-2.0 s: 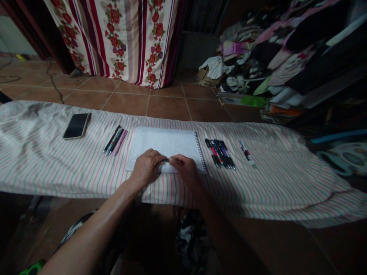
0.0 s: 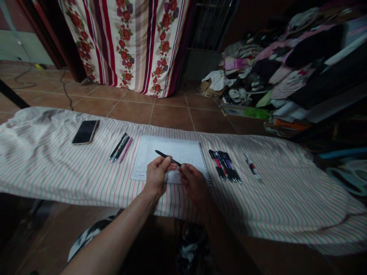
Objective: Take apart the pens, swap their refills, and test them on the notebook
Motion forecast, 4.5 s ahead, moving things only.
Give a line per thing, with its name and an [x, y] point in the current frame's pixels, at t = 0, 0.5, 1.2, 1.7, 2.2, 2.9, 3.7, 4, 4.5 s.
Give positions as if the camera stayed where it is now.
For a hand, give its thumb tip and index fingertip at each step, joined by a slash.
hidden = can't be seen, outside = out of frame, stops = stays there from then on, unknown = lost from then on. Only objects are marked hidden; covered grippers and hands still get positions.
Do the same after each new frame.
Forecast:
right hand: [181, 164]/[180, 168] [183, 162]/[181, 172] [182, 160]/[180, 174] [179, 158]/[179, 172] [183, 157]/[183, 173] [184, 161]/[181, 170] [182, 164]/[179, 172] [183, 167]/[180, 169] [184, 164]/[183, 165]

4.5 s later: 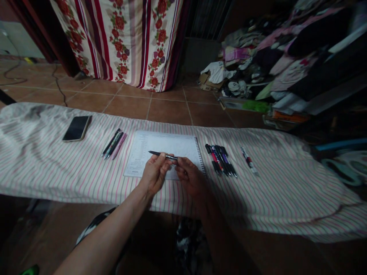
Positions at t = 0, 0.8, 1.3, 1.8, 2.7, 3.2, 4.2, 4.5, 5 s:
black pen with rose-gold top: [167, 157] [172, 160] [169, 164] [169, 161] [174, 166] [175, 164] [173, 162] stops
left hand: [167, 153]/[167, 155] [171, 169]/[176, 156] [169, 168]/[176, 162] [172, 166]/[173, 159] [177, 169]/[177, 164] [177, 168]/[177, 163] [174, 166]/[175, 161] [174, 167]/[175, 162] [172, 169]/[172, 162]
right hand: [179, 159]/[178, 160] [178, 160]/[178, 162] [175, 163]/[174, 165] [174, 158]/[169, 164] [184, 155]/[185, 147] [185, 153]/[183, 151] [181, 154]/[180, 152] [181, 155]/[180, 153] [177, 157]/[177, 155]

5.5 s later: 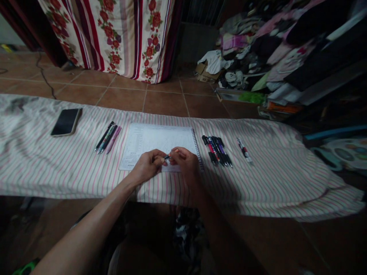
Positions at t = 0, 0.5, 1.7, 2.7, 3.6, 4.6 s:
black pen with rose-gold top: [165, 158] [160, 161] [160, 169] [170, 158] [173, 171] [171, 167]
left hand: [165, 159]/[167, 160] [163, 161]/[164, 165] [169, 161]/[168, 167] [177, 164]/[172, 158] [183, 165]/[182, 171] [180, 161]/[179, 165]
right hand: [171, 152]/[171, 153] [165, 153]/[166, 156] [170, 149]/[167, 153] [180, 147]/[175, 148] stops

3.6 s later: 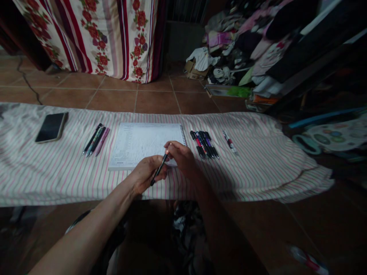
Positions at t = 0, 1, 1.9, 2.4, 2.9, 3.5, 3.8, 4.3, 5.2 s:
black pen with rose-gold top: [161, 166] [159, 163] [159, 154] [154, 144] [149, 147] [151, 146] [148, 145] stops
left hand: [168, 159]/[168, 165] [166, 156]/[165, 159] [151, 148]/[157, 152] [153, 153]/[151, 140] [147, 147]/[148, 145] [148, 145]/[149, 145] [147, 144]/[147, 143] [143, 144]/[143, 144] [146, 145]/[147, 146]
right hand: [170, 145]/[165, 148] [168, 145]/[165, 148] [171, 141]/[169, 148] [170, 140]/[170, 143] [164, 148]/[162, 153] [165, 145]/[164, 144] [164, 147]/[163, 152] [158, 149]/[160, 145] [163, 146]/[163, 158]

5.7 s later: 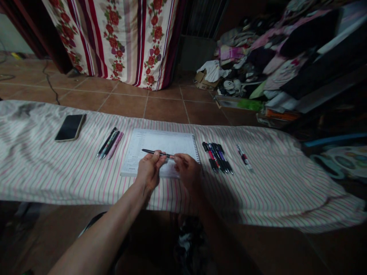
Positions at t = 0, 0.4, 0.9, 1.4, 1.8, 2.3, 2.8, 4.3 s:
black pen with rose-gold top: [160, 154] [159, 154] [161, 154] [164, 155] [169, 156] [164, 155] [171, 155] [176, 156]
left hand: [159, 153]/[160, 153] [159, 153]/[159, 154] [162, 151]/[161, 153] [165, 153]/[165, 154] [167, 155]/[167, 153] [167, 153]/[166, 153] [168, 154]/[171, 155] [161, 165]/[162, 162]

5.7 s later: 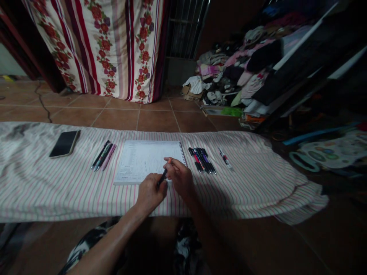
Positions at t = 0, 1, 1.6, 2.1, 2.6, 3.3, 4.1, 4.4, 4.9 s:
black pen with rose-gold top: [163, 175] outside outside outside outside outside outside outside outside
left hand: [163, 182]/[165, 183] outside outside unknown
right hand: [168, 165]/[163, 161] outside unknown

